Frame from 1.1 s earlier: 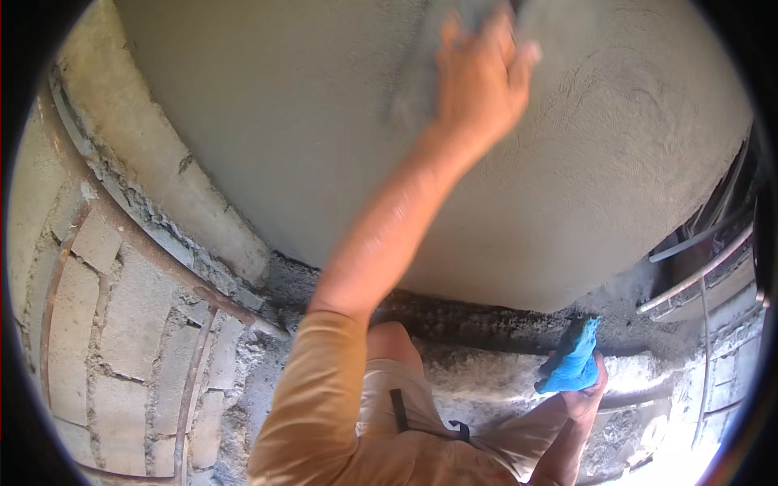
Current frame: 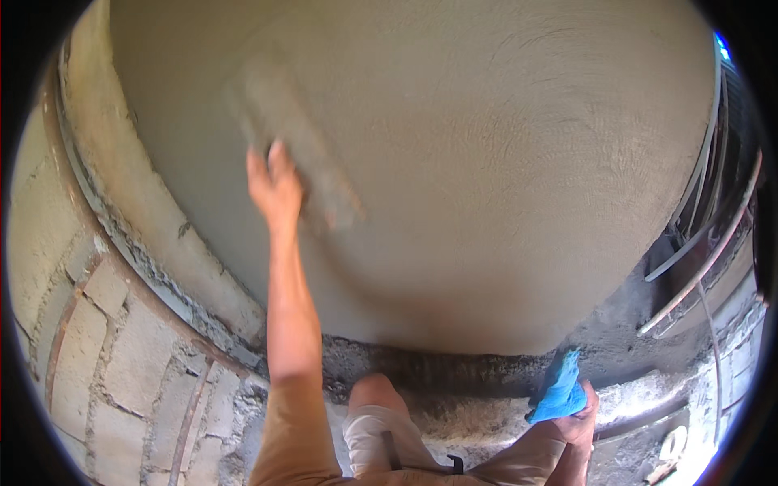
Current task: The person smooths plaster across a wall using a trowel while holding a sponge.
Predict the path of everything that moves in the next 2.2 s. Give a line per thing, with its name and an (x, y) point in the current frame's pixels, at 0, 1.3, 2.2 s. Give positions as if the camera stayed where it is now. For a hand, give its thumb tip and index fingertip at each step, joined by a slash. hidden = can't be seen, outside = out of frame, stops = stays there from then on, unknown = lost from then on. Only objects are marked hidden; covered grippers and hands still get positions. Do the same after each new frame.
rectangular plastering trowel: (295, 143) (457, 273) (465, 324)
blue sponge: (559, 391) (601, 392) (592, 409)
left hand: (286, 152)/(282, 152) (476, 291)/(459, 283) (469, 332)/(470, 331)
right hand: (546, 412)/(561, 388) (589, 408)/(606, 379) (585, 425)/(592, 416)

